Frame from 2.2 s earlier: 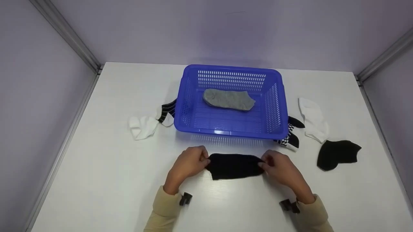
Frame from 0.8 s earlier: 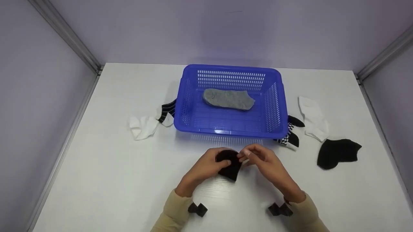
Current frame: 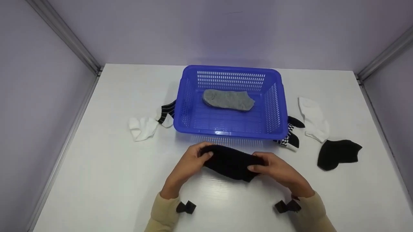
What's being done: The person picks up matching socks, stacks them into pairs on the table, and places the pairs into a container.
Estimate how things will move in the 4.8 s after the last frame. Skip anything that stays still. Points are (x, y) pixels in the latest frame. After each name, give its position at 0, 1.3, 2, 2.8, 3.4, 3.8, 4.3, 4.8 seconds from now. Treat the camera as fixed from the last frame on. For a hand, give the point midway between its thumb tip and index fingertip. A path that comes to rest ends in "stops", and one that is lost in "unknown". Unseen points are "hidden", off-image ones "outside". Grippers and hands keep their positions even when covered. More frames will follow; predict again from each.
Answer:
left hand: (216, 149) (217, 169) (212, 166) (214, 157) (216, 158) (215, 157) (209, 161) (207, 161)
right hand: (249, 166) (251, 172) (251, 170) (254, 155) (252, 156) (254, 155) (252, 162) (249, 166)

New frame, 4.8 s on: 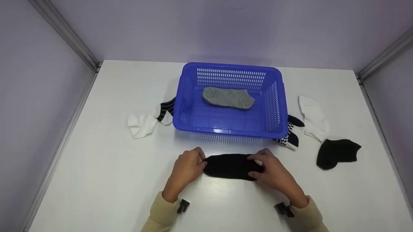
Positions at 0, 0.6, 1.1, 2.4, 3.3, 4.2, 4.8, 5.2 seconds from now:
black ankle sock: (337, 152) (337, 152) (337, 152) (336, 152) (334, 155) (320, 158) (288, 163) (255, 164)
left hand: (206, 160) (206, 156) (215, 161) (303, 161) (319, 156) (308, 163) (273, 167) (246, 160)
right hand: (249, 164) (249, 162) (251, 163) (345, 139) (339, 147) (328, 142) (298, 156) (266, 160)

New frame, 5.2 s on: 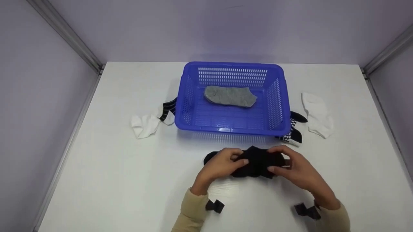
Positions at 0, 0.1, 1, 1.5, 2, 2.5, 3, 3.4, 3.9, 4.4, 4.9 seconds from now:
black ankle sock: (257, 162) (252, 162) (241, 166) (237, 165) stops
left hand: (248, 158) (242, 156) (233, 166) (216, 157) (218, 156) (212, 161) (222, 174) (218, 167) (217, 156) (216, 155) (217, 159)
right hand: (269, 158) (262, 159) (254, 171) (257, 169) (262, 156) (261, 155) (253, 172) (256, 166) (257, 162) (257, 153) (255, 155)

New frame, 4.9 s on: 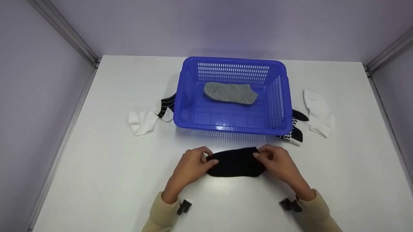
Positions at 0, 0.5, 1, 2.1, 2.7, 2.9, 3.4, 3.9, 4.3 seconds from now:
black ankle sock: hidden hidden hidden (237, 161) (240, 160) (241, 158) (244, 151) (250, 129) (248, 104)
black ankle sock: (236, 162) (233, 164) (233, 163) (237, 160) (240, 158) (240, 156) (244, 149) (249, 126) (247, 102)
left hand: (216, 158) (209, 158) (209, 160) (221, 156) (221, 153) (221, 152) (222, 143) (226, 120) (225, 98)
right hand: (255, 154) (254, 157) (256, 157) (251, 155) (255, 151) (257, 149) (263, 142) (270, 121) (268, 97)

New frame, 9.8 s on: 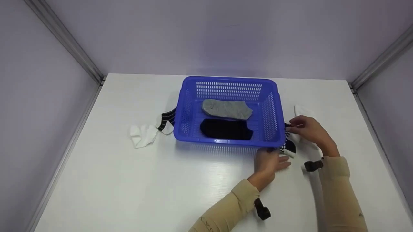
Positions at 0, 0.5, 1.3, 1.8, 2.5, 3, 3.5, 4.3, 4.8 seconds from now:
black and white checkered sock: (288, 140) (289, 148) (275, 173) (241, 176) (242, 179) (243, 179) (236, 176) (236, 178) (232, 175)
left hand: (279, 144) (281, 148) (259, 167) (227, 165) (234, 164) (231, 162) (212, 166) (217, 171) (209, 166)
right hand: (287, 125) (291, 132) (283, 162) (252, 173) (252, 169) (251, 171) (255, 168) (257, 175) (257, 173)

